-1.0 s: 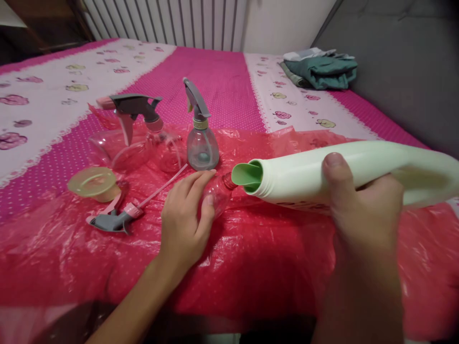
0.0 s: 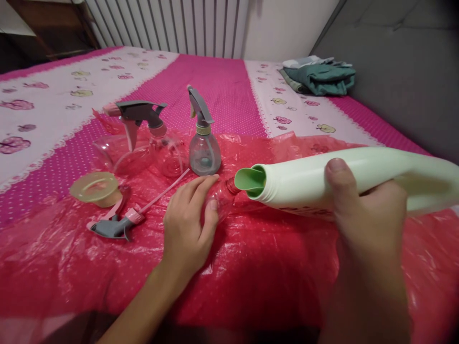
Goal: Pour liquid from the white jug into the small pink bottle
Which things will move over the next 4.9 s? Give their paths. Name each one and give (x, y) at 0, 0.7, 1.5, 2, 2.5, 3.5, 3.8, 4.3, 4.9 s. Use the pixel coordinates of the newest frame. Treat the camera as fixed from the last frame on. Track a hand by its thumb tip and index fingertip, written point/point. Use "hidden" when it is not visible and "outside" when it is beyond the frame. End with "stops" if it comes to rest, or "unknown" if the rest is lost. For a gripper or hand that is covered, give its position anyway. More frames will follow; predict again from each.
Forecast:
right hand: (328, 161)/(332, 170) (369, 149)/(339, 177) (363, 151)/(337, 174) (362, 152)/(337, 176) (365, 152)/(341, 177) (363, 152)/(342, 176) (363, 153)/(342, 176) (365, 151)/(341, 177) (364, 150)/(337, 176)

